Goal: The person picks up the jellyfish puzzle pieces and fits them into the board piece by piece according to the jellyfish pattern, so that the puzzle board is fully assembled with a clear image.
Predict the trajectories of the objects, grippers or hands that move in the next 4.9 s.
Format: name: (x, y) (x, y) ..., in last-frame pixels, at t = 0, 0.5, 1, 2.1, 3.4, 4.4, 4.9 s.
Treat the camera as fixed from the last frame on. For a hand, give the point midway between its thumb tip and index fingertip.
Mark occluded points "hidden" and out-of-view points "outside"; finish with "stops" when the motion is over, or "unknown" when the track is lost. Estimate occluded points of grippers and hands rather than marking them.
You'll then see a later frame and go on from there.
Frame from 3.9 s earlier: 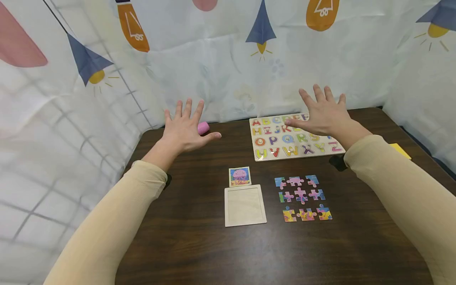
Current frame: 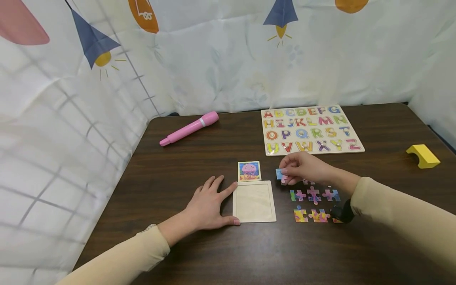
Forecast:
blue and pink corner puzzle piece: (281, 175) (261, 185) (248, 190) (242, 190) stops
right hand: (276, 173) (257, 185) (244, 193) (242, 197) (245, 195) (304, 177) (304, 181)

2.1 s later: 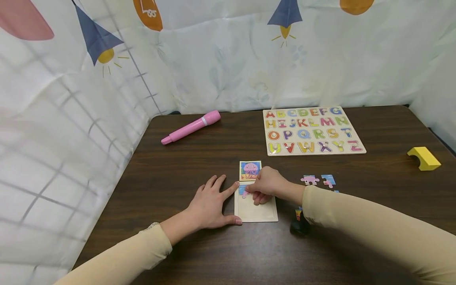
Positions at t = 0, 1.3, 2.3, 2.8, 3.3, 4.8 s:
pink jellyfish head puzzle piece: (310, 180) (310, 180) (310, 180) (308, 179) (307, 176) (257, 188)
right hand: (244, 196) (247, 194) (306, 177) (306, 181) (305, 177) (255, 192)

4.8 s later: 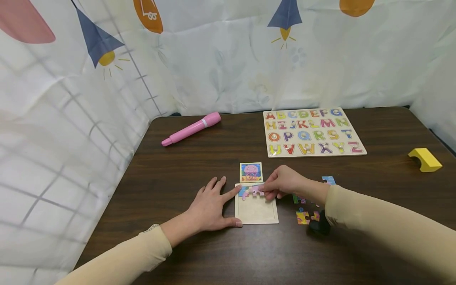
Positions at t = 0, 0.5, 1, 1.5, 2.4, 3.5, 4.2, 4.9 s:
mostly blue corner puzzle piece: (329, 180) (329, 180) (329, 180) (329, 180) (329, 180) (329, 180) (330, 181) (321, 170)
right hand: (256, 193) (252, 195) (253, 195) (253, 196) (253, 195) (328, 174) (326, 183) (318, 170)

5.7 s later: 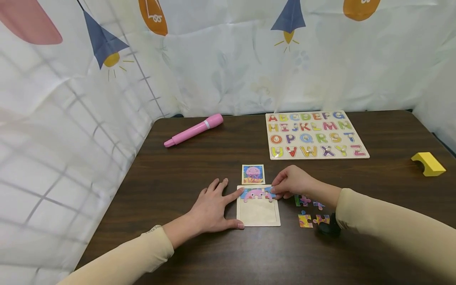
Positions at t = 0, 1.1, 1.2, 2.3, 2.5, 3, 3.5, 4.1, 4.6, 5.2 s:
green and pink edge puzzle piece: (302, 201) (302, 201) (302, 201) (302, 201) (302, 201) (302, 201) (301, 201) (299, 195) (285, 188) (257, 201)
right hand: (265, 192) (263, 194) (263, 194) (263, 194) (265, 193) (294, 192) (297, 204) (295, 195) (281, 189) (255, 202)

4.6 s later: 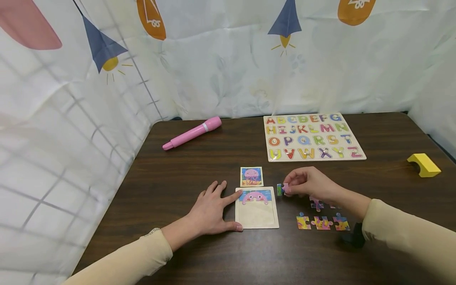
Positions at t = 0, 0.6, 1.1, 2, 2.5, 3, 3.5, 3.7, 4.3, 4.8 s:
green and pink edge puzzle piece: (283, 189) (256, 203) (245, 206) stops
right hand: (280, 190) (253, 204) (242, 210) (242, 209) (242, 210) (242, 210) (242, 210) (242, 208) (291, 186) (310, 199)

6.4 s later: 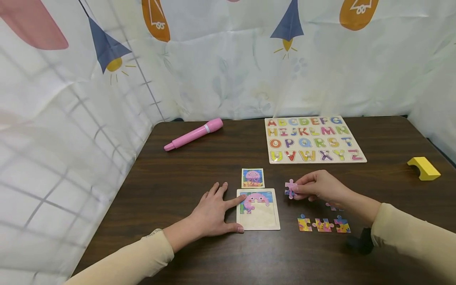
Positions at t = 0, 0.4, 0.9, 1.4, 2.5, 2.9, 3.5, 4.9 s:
pink cross-shaped puzzle piece: (291, 188) (266, 204) (257, 208) stops
right hand: (287, 190) (262, 206) (252, 212) (253, 214) (252, 212) (253, 215) (253, 214) (333, 207)

